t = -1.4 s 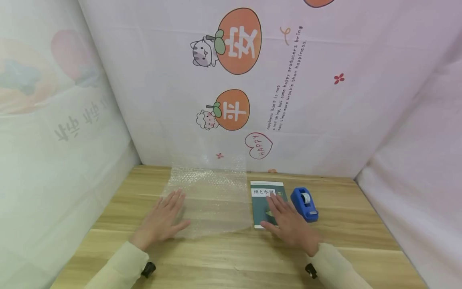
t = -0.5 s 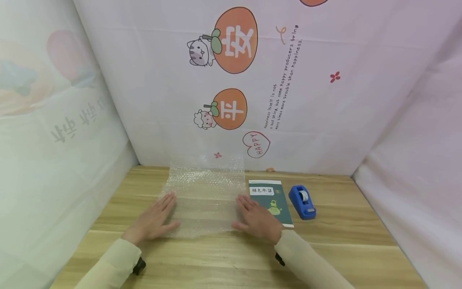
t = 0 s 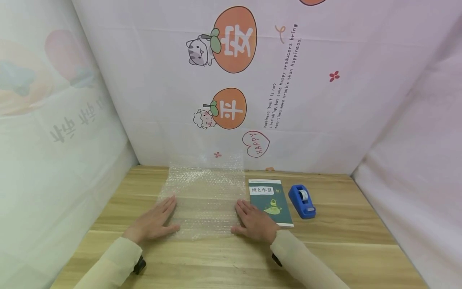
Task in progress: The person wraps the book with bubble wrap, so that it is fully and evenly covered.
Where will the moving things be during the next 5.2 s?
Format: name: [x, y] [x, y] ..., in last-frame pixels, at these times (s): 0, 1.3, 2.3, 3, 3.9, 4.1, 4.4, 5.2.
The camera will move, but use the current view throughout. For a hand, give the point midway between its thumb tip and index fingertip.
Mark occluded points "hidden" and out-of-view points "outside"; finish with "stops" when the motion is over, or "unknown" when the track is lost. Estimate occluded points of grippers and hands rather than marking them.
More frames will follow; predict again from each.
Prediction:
left hand: [182, 212] [189, 219] [184, 213] [187, 221] [191, 227] [192, 227] [191, 224] [183, 212]
right hand: [238, 217] [233, 218] [238, 220] [238, 221] [228, 227] [226, 229] [226, 228] [226, 221]

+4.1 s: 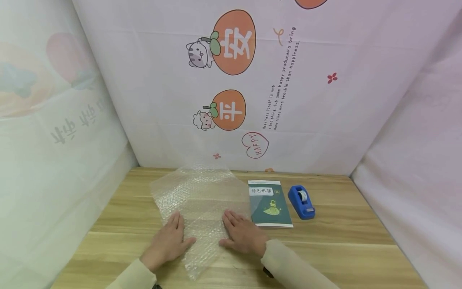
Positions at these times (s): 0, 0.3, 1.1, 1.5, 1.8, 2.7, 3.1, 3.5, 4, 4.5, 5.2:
left hand: [192, 227] [191, 225] [183, 213] [183, 211] [184, 209] [238, 205] [252, 212] [257, 213] [258, 212] stops
right hand: [226, 229] [226, 229] [226, 221] [226, 218] [231, 213] [287, 208] [292, 210] [292, 213] [290, 216] stops

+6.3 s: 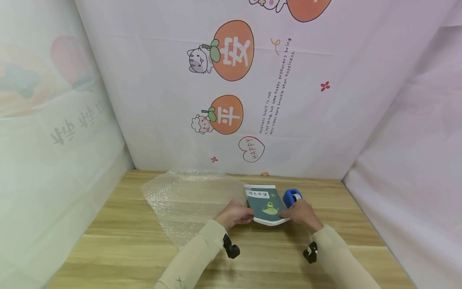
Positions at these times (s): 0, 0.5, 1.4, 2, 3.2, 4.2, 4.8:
teal paperback book: [266, 204] [268, 202] [272, 194] [249, 191] [203, 193] [198, 198] [198, 198]
left hand: [259, 214] [261, 215] [261, 208] [237, 204] [189, 206] [185, 211] [183, 213]
right hand: [288, 217] [289, 211] [292, 205] [268, 201] [221, 205] [217, 211] [220, 211]

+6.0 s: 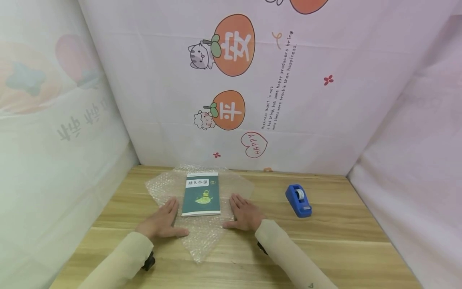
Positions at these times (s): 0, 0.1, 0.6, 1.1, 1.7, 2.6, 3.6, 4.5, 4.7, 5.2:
clear bubble wrap sheet: [201, 217] [202, 217] [207, 217] [219, 219] [232, 220] stops
teal paperback book: [201, 193] [201, 193] [210, 195] [222, 196] [234, 197] [239, 197] stops
right hand: [231, 211] [232, 212] [240, 213] [252, 216] [264, 218] [277, 219] [301, 207] [286, 200] [282, 198] [276, 191]

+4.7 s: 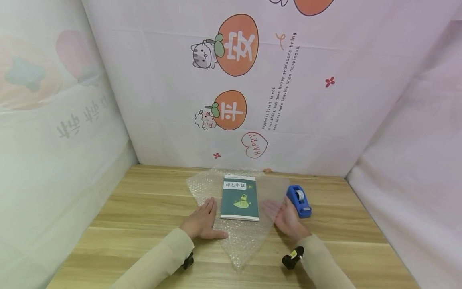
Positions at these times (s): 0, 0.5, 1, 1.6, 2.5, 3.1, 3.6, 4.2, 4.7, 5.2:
right hand: [282, 198] [276, 191] [271, 191] [263, 193] [252, 205] [250, 210] [250, 210] [250, 210] [251, 211] [251, 220]

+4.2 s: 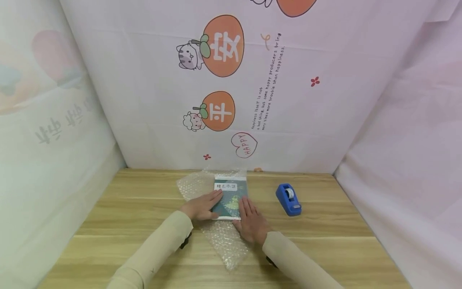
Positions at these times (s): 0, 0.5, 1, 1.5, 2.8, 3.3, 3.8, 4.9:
right hand: [241, 210] [242, 211] [242, 220] unknown

